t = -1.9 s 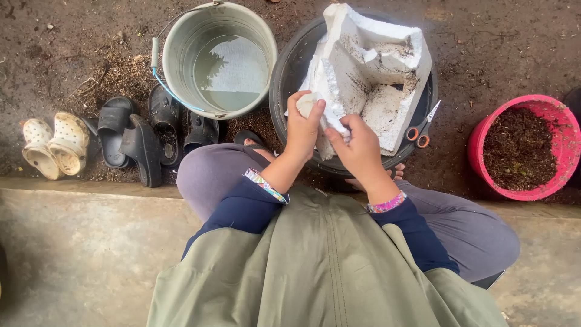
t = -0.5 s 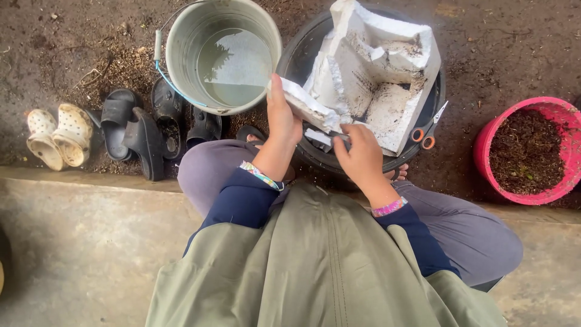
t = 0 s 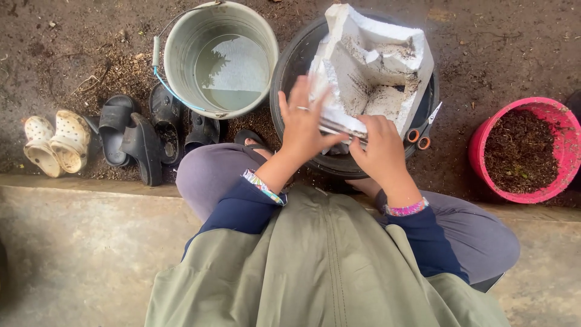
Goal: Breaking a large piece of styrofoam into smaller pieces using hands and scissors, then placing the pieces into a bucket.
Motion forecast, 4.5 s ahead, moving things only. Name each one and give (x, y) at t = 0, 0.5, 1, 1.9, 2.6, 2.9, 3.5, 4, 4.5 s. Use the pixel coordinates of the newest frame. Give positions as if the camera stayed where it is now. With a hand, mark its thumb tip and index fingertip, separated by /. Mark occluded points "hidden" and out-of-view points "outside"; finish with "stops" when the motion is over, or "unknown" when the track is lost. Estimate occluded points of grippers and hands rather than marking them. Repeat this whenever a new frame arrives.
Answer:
flat white styrofoam piece: (340, 120) (342, 143) (347, 151) (345, 135) (339, 141) (343, 141) (345, 134) (345, 138) (348, 155)
left hand: (348, 136)/(330, 86) (338, 162)/(338, 140) (347, 169)/(344, 145) (341, 157)/(347, 113) (337, 156)/(331, 140) (345, 156)/(338, 129) (344, 157)/(345, 113) (341, 155)/(333, 141) (346, 172)/(346, 144)
right hand: (356, 136)/(360, 117) (352, 155)/(353, 140) (358, 150)/(353, 143) (340, 144)/(346, 123) (342, 148)/(343, 135) (369, 133)/(358, 124) (338, 144)/(347, 124) (345, 150)/(348, 129) (359, 148)/(349, 137)

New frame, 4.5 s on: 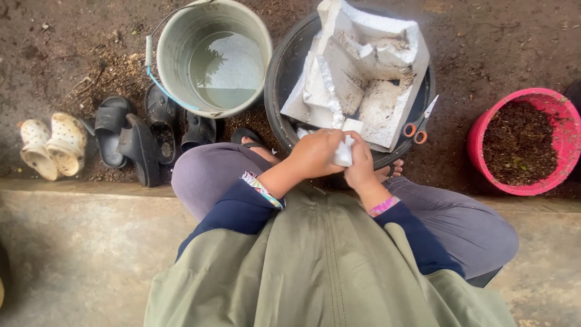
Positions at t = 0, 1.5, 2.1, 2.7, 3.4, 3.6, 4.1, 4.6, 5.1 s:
large white styrofoam block: (369, 69) (369, 69) (369, 69) (369, 69) (369, 69) (372, 74) (372, 77) (382, 73) (363, 56)
scissors with grey and orange handles: (420, 123) (420, 123) (420, 123) (420, 123) (421, 122) (420, 122) (434, 124) (453, 123) (465, 104)
flat white styrofoam piece: (343, 152) (341, 133) (329, 132) (338, 145) stops
left hand: (341, 168)/(341, 140) (337, 129)/(331, 136) (319, 116)/(329, 122) (322, 127)/(313, 114) (323, 84)/(301, 64) (336, 80)/(313, 59) (331, 57)/(321, 49) (319, 67)/(314, 51) (286, 81)/(286, 78)
right hand: (355, 144)/(344, 133) (341, 138)/(341, 123) (360, 123)/(350, 118) (348, 138)/(344, 133) (402, 141)/(413, 117) (403, 142)/(410, 125) (427, 128)/(435, 130) (448, 124)/(447, 129) (471, 115)/(455, 107)

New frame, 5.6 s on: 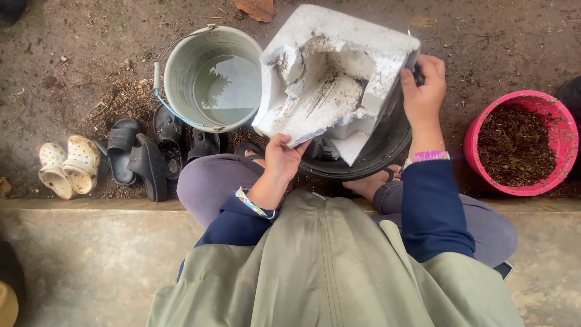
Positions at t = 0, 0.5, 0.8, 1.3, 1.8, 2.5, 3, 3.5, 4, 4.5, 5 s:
large white styrofoam block: (334, 80) (345, 81) (347, 83) (344, 77) (346, 67) (346, 92) (342, 91) (341, 63) (347, 82) (372, 68) (361, 77)
scissors with grey and orange handles: (414, 65) (421, 82) (439, 75) (406, 88) (429, 111) (439, 103) (402, 124) (419, 142) (383, 136) (376, 146) (354, 147)
left hand: (290, 139)/(288, 124) (311, 142)/(300, 130) (312, 141)/(305, 134) (335, 142)/(337, 115) (319, 115)/(337, 90) (325, 111)/(333, 89) (330, 112)/(331, 93) (331, 115)/(347, 98) (324, 114)/(335, 112) (340, 95)/(342, 98) (315, 75)/(322, 77)
right hand: (403, 71)/(409, 56) (410, 72)/(424, 71) (426, 74)/(437, 68) (397, 87)/(402, 83) (421, 113)/(423, 106) (434, 108)/(434, 96) (404, 126)/(402, 116) (421, 144)/(419, 134) (377, 137)/(375, 130) (374, 146)/(369, 144) (352, 148)/(346, 146)

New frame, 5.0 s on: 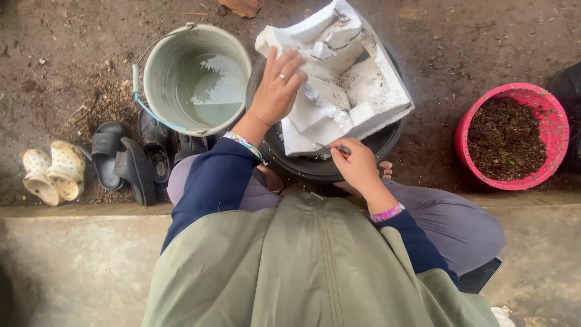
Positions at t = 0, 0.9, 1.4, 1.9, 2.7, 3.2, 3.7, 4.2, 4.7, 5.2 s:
large white styrofoam block: (338, 80) (334, 79) (326, 85) stops
scissors with grey and orange handles: (338, 149) (329, 148) (331, 149) (320, 152) (301, 140) (297, 141) (296, 132) (293, 133) (293, 136) (293, 139)
left hand: (294, 77)/(301, 79) (302, 132)/(280, 116) (294, 123)/(273, 105) (289, 129)/(265, 112) (289, 142)/(271, 138) (286, 142)/(268, 139) (284, 142)/(269, 138) (291, 140)/(273, 137) (286, 142)/(269, 138) (284, 134)/(271, 136)
right hand: (335, 150)/(330, 148) (326, 147)/(321, 144) (334, 148)/(329, 145) (320, 150)/(317, 145) (301, 141)/(300, 138) (293, 137)/(294, 136) (291, 130)/(294, 132) (293, 125)/(301, 136) (298, 114)/(303, 126) (300, 145)/(300, 147)

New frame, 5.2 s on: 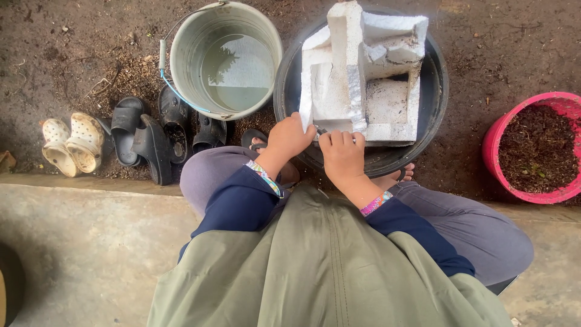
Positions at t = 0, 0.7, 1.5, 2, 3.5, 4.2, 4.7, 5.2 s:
scissors with grey and orange handles: (322, 133) (332, 128) (329, 129) (317, 122) hidden (333, 140) (327, 131) (319, 121)
right hand: (329, 139)/(330, 141) (336, 131)/(339, 128) (331, 131)/(334, 128) (322, 120)/(326, 127) (307, 104)/(317, 107) (336, 146)/(342, 149) (329, 134)/(336, 134) (321, 117)/(331, 123)

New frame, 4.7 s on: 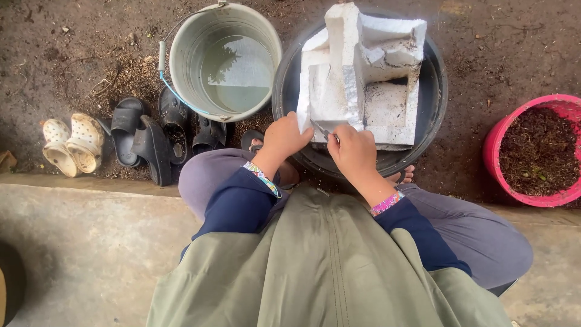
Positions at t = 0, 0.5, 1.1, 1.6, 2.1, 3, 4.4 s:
large white styrofoam block: (360, 78) (359, 78) (360, 80) (360, 79) (360, 80) (362, 79) (374, 82)
scissors with grey and orange handles: (327, 134) (319, 124) hidden hidden hidden hidden (427, 84)
small triangular styrofoam chunk: hidden hidden hidden hidden hidden (296, 110) (310, 94)
left hand: (311, 129)/(294, 128) (308, 131)/(291, 131) (308, 131)/(294, 132) (312, 132)/(293, 126) (307, 134)/(295, 127) (299, 119)/(292, 102) (306, 93)/(302, 79)
right hand: (329, 136)/(335, 136) (321, 119)/(331, 126) (311, 119)/(320, 129) (312, 118)/(321, 130) (316, 113)/(320, 124) (320, 129)/(324, 130) (431, 93)/(438, 99)

